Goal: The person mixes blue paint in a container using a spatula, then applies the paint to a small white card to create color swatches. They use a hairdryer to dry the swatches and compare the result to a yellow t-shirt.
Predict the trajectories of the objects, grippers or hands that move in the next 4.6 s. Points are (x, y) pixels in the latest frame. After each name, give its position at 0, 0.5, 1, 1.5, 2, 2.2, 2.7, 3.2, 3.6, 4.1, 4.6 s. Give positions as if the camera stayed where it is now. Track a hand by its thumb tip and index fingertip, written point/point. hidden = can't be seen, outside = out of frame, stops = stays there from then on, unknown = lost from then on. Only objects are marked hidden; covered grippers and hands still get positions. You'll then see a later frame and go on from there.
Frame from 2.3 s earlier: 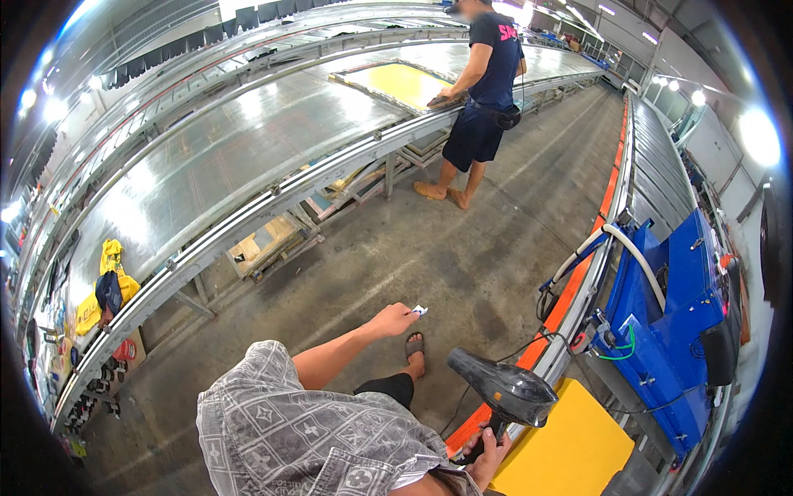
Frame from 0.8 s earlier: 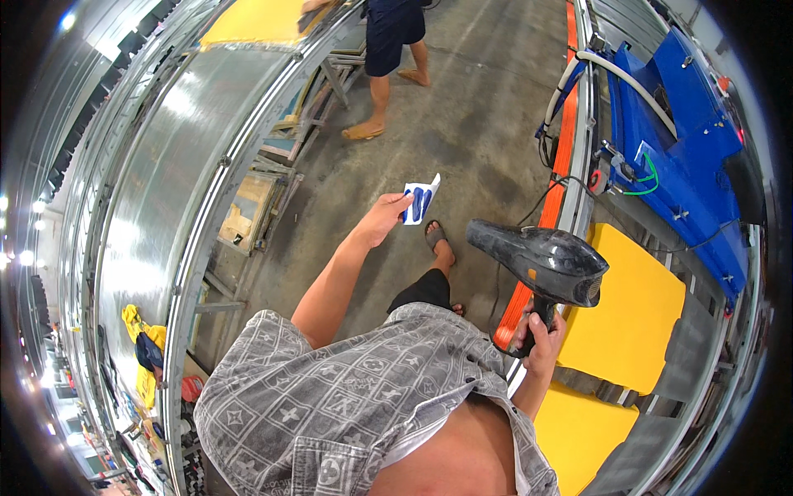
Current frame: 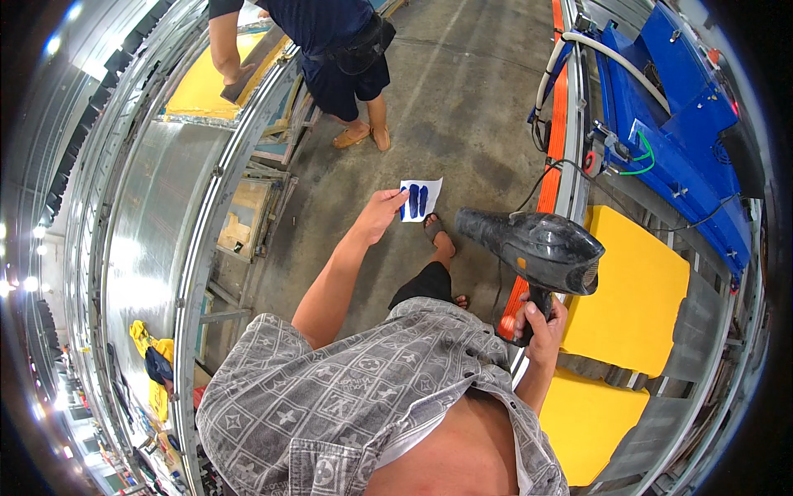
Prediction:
black hair dryer: (539, 250) (525, 243) (581, 284) (622, 274) hidden hidden hidden hidden hidden hidden hidden
white swatch card with blue stripes: (419, 200) (415, 200) (415, 219) (347, 263) (254, 436) (243, 461) outside outside outside outside outside
left hand: (407, 191)/(417, 199) (408, 196)/(413, 203) (407, 214)/(397, 225) (319, 268)/(335, 269) (255, 451)/(261, 446) (248, 476)/(244, 473) outside outside outside outside outside
right hand: (529, 304)/(526, 299) (509, 300)/(506, 301) (550, 311)/(556, 312) (590, 284)/(614, 289) (252, 425)/(255, 420) (239, 460)/(242, 456) (223, 488)/(227, 488) outside outside outside outside

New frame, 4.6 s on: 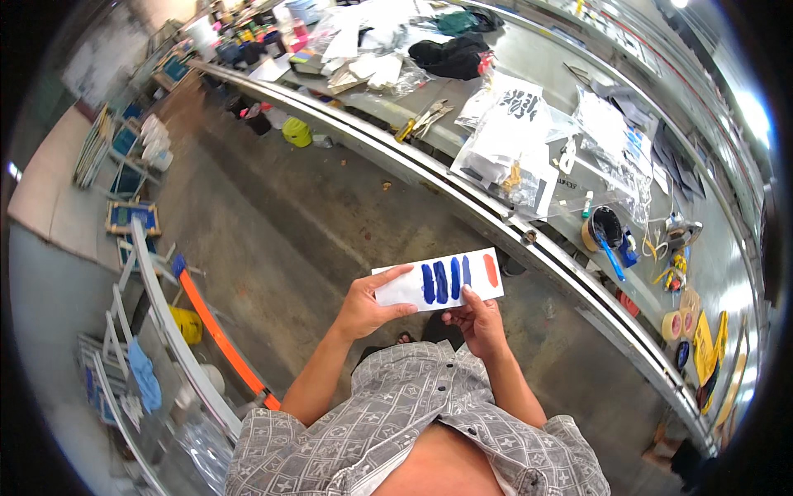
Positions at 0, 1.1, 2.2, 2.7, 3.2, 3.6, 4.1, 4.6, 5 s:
white swatch card with blue stripes: (439, 280) (413, 140) (351, 126) (352, 151) (359, 128) (355, 137) (356, 136) (369, 125) (396, 116)
left hand: (416, 311)/(410, 268) (378, 133)/(397, 120) (322, 123)/(350, 111) (346, 113)/(360, 115) (358, 117)/(359, 127) (348, 135)/(355, 139) (347, 144)/(355, 144) (355, 106)/(359, 115) (380, 99)/(385, 108)
right hand: (466, 288)/(455, 288) (430, 149)/(436, 149) (374, 134)/(375, 135) (369, 141)/(383, 144) (367, 137)/(366, 140) (372, 142)/(370, 146) (369, 143)/(368, 147) (407, 138)/(412, 140) (417, 129)/(418, 133)

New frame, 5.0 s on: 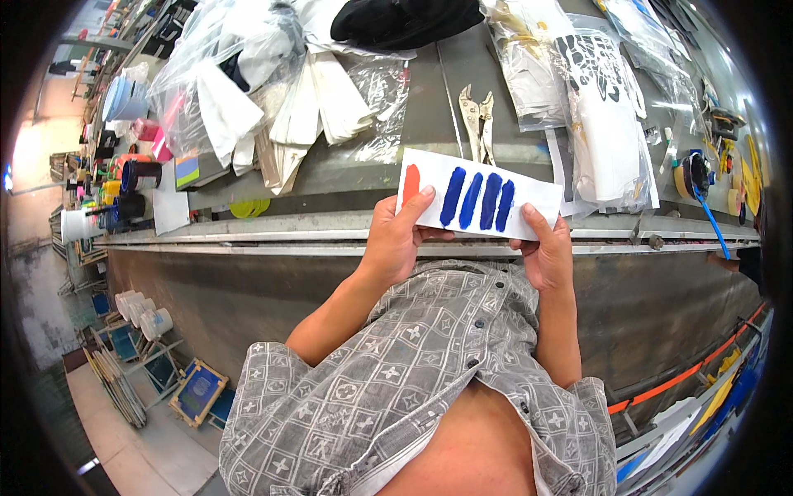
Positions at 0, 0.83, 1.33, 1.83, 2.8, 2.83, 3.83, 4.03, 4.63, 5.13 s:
white swatch card with blue stripes: (477, 197) (477, 180) (483, 184) (486, 192) (488, 196) (488, 195) (492, 195) (493, 194) (584, 301) (651, 388)
left hand: (427, 188)/(446, 194) (425, 165)/(430, 172) (425, 166)/(432, 174) (478, 198)/(465, 174) (476, 194)/(471, 190) (477, 192)/(472, 188) (472, 182)/(479, 176) (472, 180)/(478, 176) (556, 280)/(580, 260) (662, 368)/(665, 363)
right hand: (528, 206)/(524, 200) (534, 187)/(528, 182) (538, 191)/(531, 185) (507, 195)/(511, 188) (503, 191)/(504, 181) (505, 191)/(505, 180) (516, 192)/(517, 179) (522, 190)/(520, 178) (604, 323)/(625, 312) (642, 406)/(645, 402)

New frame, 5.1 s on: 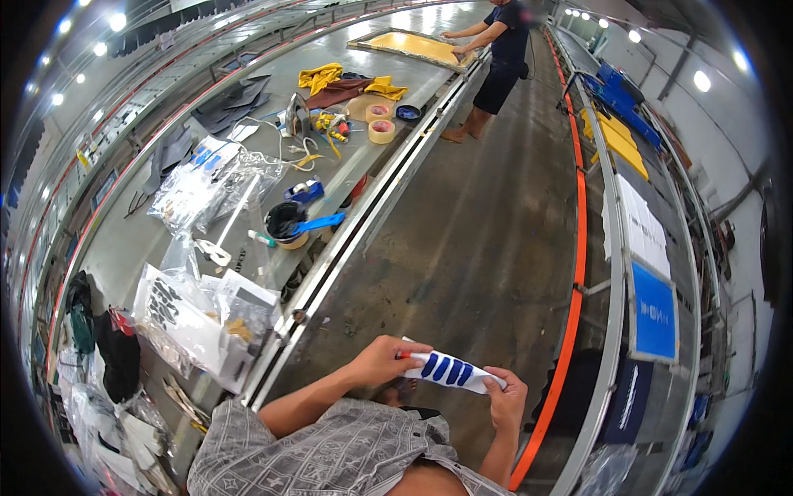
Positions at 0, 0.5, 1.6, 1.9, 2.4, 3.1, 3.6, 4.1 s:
white swatch card with blue stripes: (451, 371) (496, 236) (435, 86) (430, 79) (428, 81) (435, 85) (436, 85) (431, 76)
yellow printed t-shirt fabric: (384, 88) (384, 88) (384, 88) (387, 88) (362, 54) (397, 83) (402, 97) (403, 71)
left hand: (418, 362)/(424, 348) (479, 223)/(478, 218) (421, 86)/(420, 91) (388, 93)/(387, 101) (384, 60)/(378, 63) (410, 97)/(405, 97) (397, 101)/(393, 108) (400, 70)/(399, 73)
right hand: (480, 378)/(484, 369) (526, 235)/(526, 230) (438, 82)/(433, 83) (430, 75)/(427, 80) (430, 76)/(426, 79) (438, 80)/(434, 84) (439, 78)/(434, 81) (436, 69)/(434, 72)

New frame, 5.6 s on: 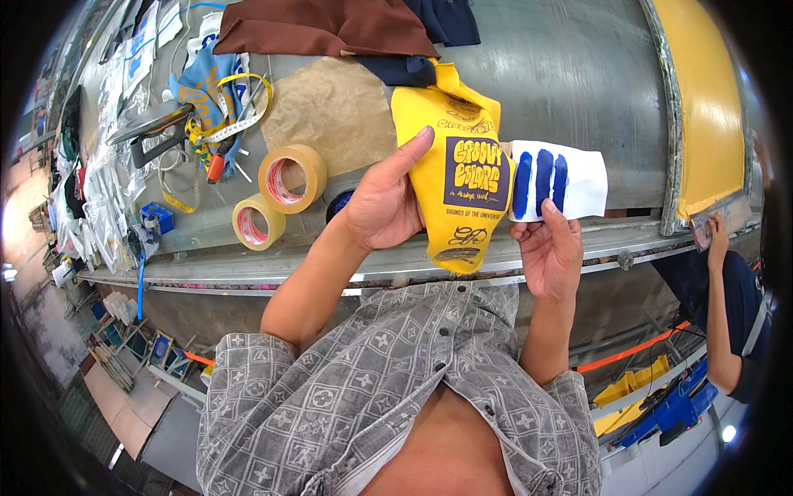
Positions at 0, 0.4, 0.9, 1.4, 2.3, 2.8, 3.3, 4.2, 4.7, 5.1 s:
white swatch card with blue stripes: (554, 182) (553, 182) (552, 178) (554, 184) (543, 205) (482, 176) (496, 157) (567, 196) (565, 198) (549, 199)
yellow printed t-shirt fabric: (458, 167) (456, 169) (453, 163) (451, 160) (449, 151) (419, 139) (438, 169) (454, 178) (448, 177) (437, 169)
left hand: (420, 127)/(471, 138) (420, 124)/(474, 136) (419, 126)/(473, 135) (426, 135)/(472, 140) (426, 139)/(456, 133) (448, 142)/(443, 120) (430, 134)/(433, 114) (432, 149)/(471, 152) (422, 152)/(465, 157) (442, 189)/(457, 189)
right hand: (549, 203)/(541, 188) (548, 204)/(543, 189) (543, 200)/(541, 185) (544, 202)/(538, 188) (549, 204)/(544, 186) (542, 210)/(515, 190) (544, 195)/(535, 175) (603, 220)/(597, 198) (591, 215)/(593, 194) (572, 209)/(575, 195)

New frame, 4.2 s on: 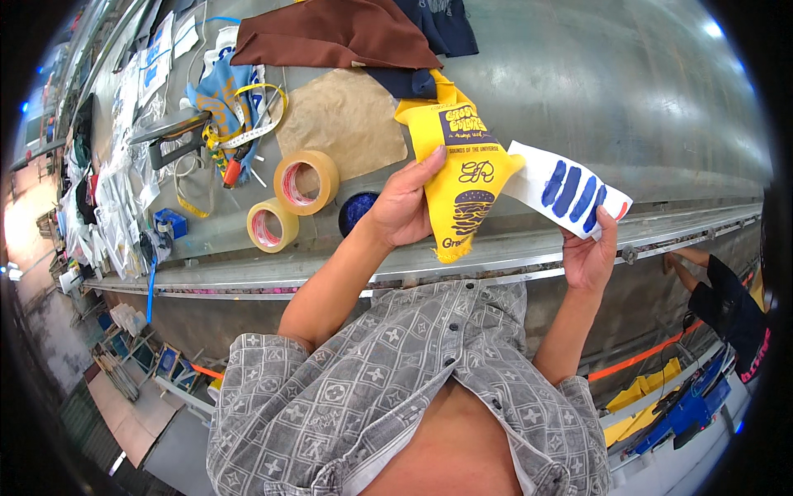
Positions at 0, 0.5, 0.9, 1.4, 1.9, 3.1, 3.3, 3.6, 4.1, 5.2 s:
white swatch card with blue stripes: (566, 190) (565, 191) (550, 194) (541, 202) (530, 206) (534, 203) (532, 204) (528, 200) (525, 196) (515, 204)
yellow printed t-shirt fabric: (458, 167) (454, 168) (443, 168) (441, 162) (453, 159) (453, 156) (453, 151) (453, 157) (453, 153) (450, 142)
left hand: (438, 147)/(473, 150) (428, 150)/(468, 155) (449, 189)/(462, 190) (439, 178)/(453, 176) (460, 175)/(472, 166) (465, 196)/(473, 173) (470, 196)/(476, 182) (465, 195)/(473, 175) (472, 195)/(476, 169) (473, 185)/(475, 162)
right hand: (602, 210)/(595, 190) (590, 205)/(592, 186) (573, 202)/(575, 189) (561, 204)/(562, 191) (540, 205)/(528, 185) (545, 203)/(530, 182) (541, 202)/(532, 182) (535, 196)/(526, 177) stops

